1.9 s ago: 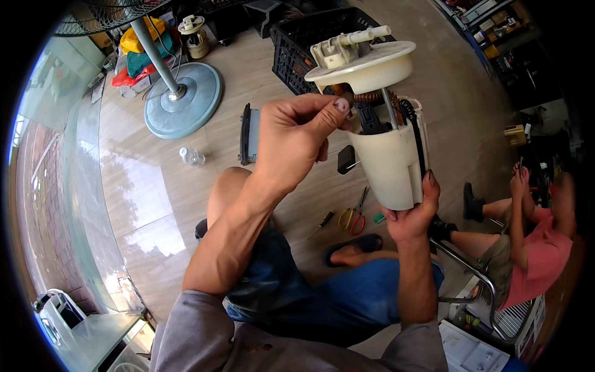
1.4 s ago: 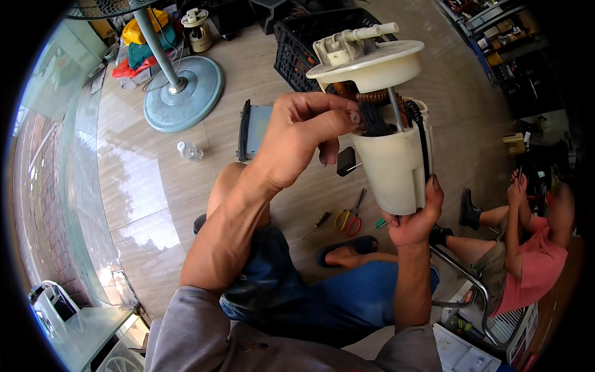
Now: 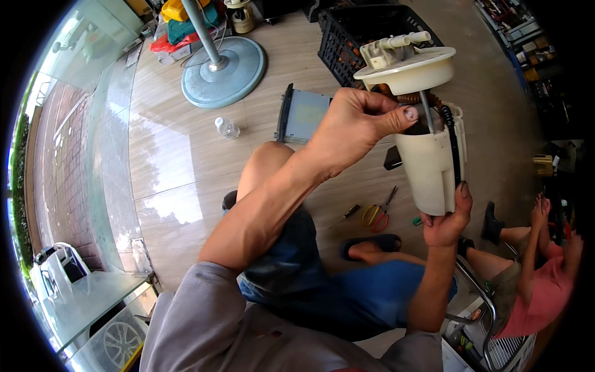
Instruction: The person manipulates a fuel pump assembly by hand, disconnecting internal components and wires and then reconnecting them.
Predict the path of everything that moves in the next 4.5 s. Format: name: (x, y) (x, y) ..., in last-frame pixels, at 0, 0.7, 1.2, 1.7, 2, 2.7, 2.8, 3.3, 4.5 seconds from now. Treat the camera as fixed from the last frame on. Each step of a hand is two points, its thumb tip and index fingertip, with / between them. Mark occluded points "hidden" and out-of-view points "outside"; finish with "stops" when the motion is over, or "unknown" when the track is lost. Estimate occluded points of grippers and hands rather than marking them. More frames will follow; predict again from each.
white fuel pump assembly: (423, 132) (416, 134) (417, 137) (409, 132) (409, 131) (411, 122) (412, 125) (418, 130) (422, 127)
left hand: (417, 115)/(410, 126) (411, 122)/(396, 127) (410, 122)/(404, 130) (402, 113)/(393, 130) (400, 108)/(381, 131) (396, 102)/(387, 123) (396, 103)/(388, 124) (401, 109)/(393, 130) (406, 101)/(406, 110)
right hand: (468, 183)/(440, 172) (461, 180)/(435, 170) (456, 184)/(438, 186) (454, 180)/(428, 173) (453, 179)/(426, 173) (452, 187)/(425, 169) (450, 186)/(424, 167) (456, 187)/(431, 166) (460, 192)/(436, 164)

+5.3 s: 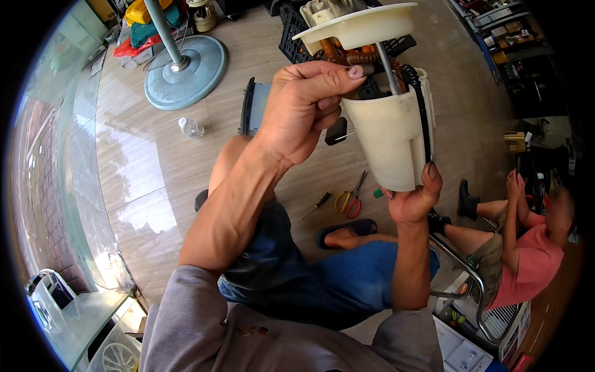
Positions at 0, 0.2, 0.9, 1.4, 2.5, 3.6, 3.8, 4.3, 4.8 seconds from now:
white fuel pump assembly: (383, 100) (388, 106) (401, 113) (396, 107) (401, 116) (394, 118) (395, 119) (395, 119) (400, 119)
green-handled screwdriver: (380, 193) (383, 196) (387, 203) (385, 204) (392, 208) (390, 213) stops
left hand: (355, 74)/(355, 82) (355, 83)/(361, 85) (376, 103)/(376, 95) (376, 93)/(368, 83) (377, 105)/(379, 68) (373, 102)/(370, 76) (373, 102)/(368, 76) (370, 98)/(369, 77) (382, 102)/(373, 76)
right hand: (434, 165)/(403, 140) (438, 172)/(408, 143) (446, 178)/(419, 152) (442, 167)/(412, 151) (448, 177)/(419, 155) (451, 171)/(413, 158) (451, 169)/(411, 158) (451, 172)/(415, 157) (452, 174)/(417, 161)

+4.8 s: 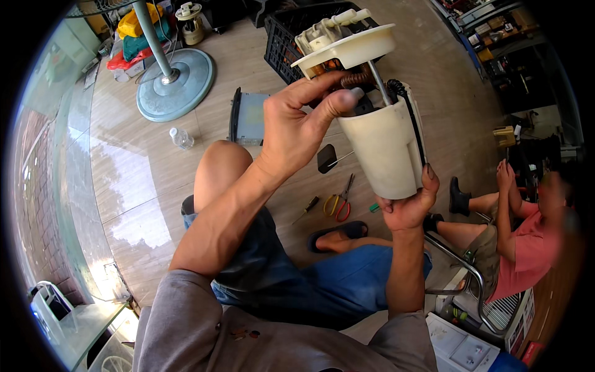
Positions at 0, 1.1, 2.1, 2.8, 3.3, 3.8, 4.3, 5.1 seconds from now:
white fuel pump assembly: (374, 113) (370, 115) (373, 110) (358, 93) (438, 77) (453, 84) (456, 97) (449, 90)
green-handled screwdriver: (377, 206) (386, 206) (380, 207) (361, 191) (404, 172) (414, 174) (417, 180) (413, 186)
left hand: (352, 97)/(344, 75) (348, 100)/(344, 81) (356, 93)/(348, 77) (331, 77)/(326, 65) (160, 227)/(162, 220) (222, 220)/(232, 215) (226, 224)/(236, 220) (227, 220)/(236, 217)
right hand: (432, 163)/(396, 153) (426, 158)/(396, 155) (426, 154)/(394, 151) (408, 133)/(370, 131) (461, 138)/(421, 119) (472, 143)/(435, 120) (477, 149)/(443, 125) (471, 151)/(439, 136)

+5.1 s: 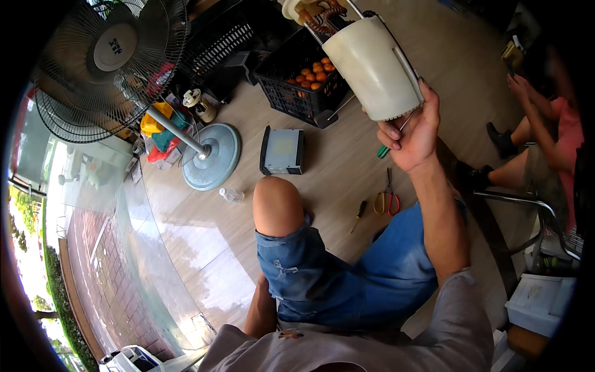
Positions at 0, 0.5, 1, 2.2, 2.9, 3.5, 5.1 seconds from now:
white fuel pump assembly: (363, 51) (388, 55) (305, 83) (324, 115) (318, 109) (343, 130) (325, 135)
green-handled screwdriver: (390, 142) (401, 176) (367, 175) hidden hidden (391, 142) (375, 127)
left hand: (282, 243)/(290, 239) (187, 182)/(188, 163) (306, 129)/(327, 82) (328, 120)/(312, 101) (316, 111)/(321, 108) (345, 142)/(335, 119) (315, 157)/(323, 134)
right hand: (421, 81)/(384, 89) (447, 105)/(396, 109) (388, 103)/(349, 114) (353, 161)/(361, 136) (366, 134)/(363, 126) (385, 143)/(382, 141) (378, 131)/(379, 129)

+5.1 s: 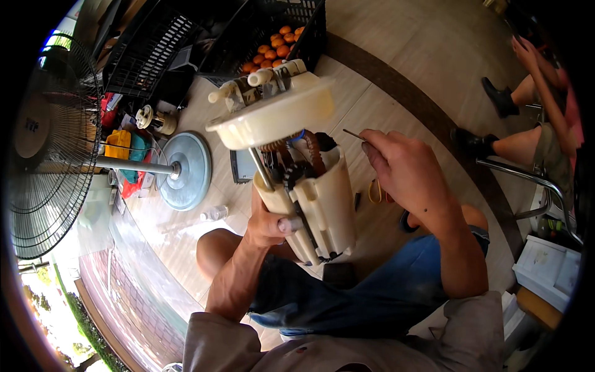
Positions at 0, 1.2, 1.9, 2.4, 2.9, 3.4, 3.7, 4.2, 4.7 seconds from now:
white fuel pump assembly: (296, 172) (291, 178) (274, 216) (267, 227) (268, 214) (297, 196) (314, 193) (356, 174) (361, 187)
green-handled screwdriver: (365, 140) hidden (358, 183) (352, 205) (353, 187) hidden hidden hidden hidden
left hand: (287, 224)/(295, 161) (291, 266)/(307, 201) (271, 270)/(287, 199) (270, 247)/(285, 176) (274, 257)/(288, 181) (303, 280)/(316, 182) (326, 285)/(329, 186) (357, 272)/(332, 173) (368, 274)/(331, 173)
right hand: (371, 148)/(372, 143) (341, 160)/(329, 167) (332, 196)/(332, 181) (323, 220)/(333, 196) (326, 207)/(329, 186) (365, 171)/(344, 172) (381, 185)/(353, 176) (384, 177)/(372, 163) (385, 189)/(375, 171)

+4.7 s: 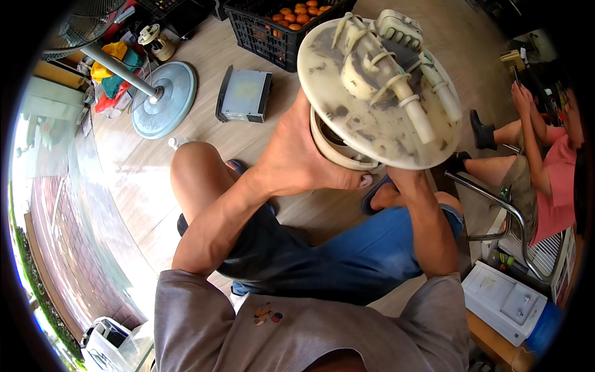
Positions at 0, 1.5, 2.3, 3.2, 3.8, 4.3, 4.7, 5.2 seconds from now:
white fuel pump assembly: (372, 107) (401, 138) (385, 114) (347, 103) (343, 98) (341, 97) (344, 97) (346, 99)
left hand: (366, 188)/(349, 88) (374, 173)/(366, 89) (375, 169)/(344, 84) (371, 151)/(317, 73) (363, 142)/(311, 73) (362, 139)/(313, 75) stops
right hand: (388, 121)/(382, 104) (398, 113)/(387, 96) (382, 104)/(366, 90) (377, 93)/(358, 88) (371, 92)/(353, 93) (369, 92)/(351, 94) (370, 94)/(353, 96) (371, 97)/(352, 94)

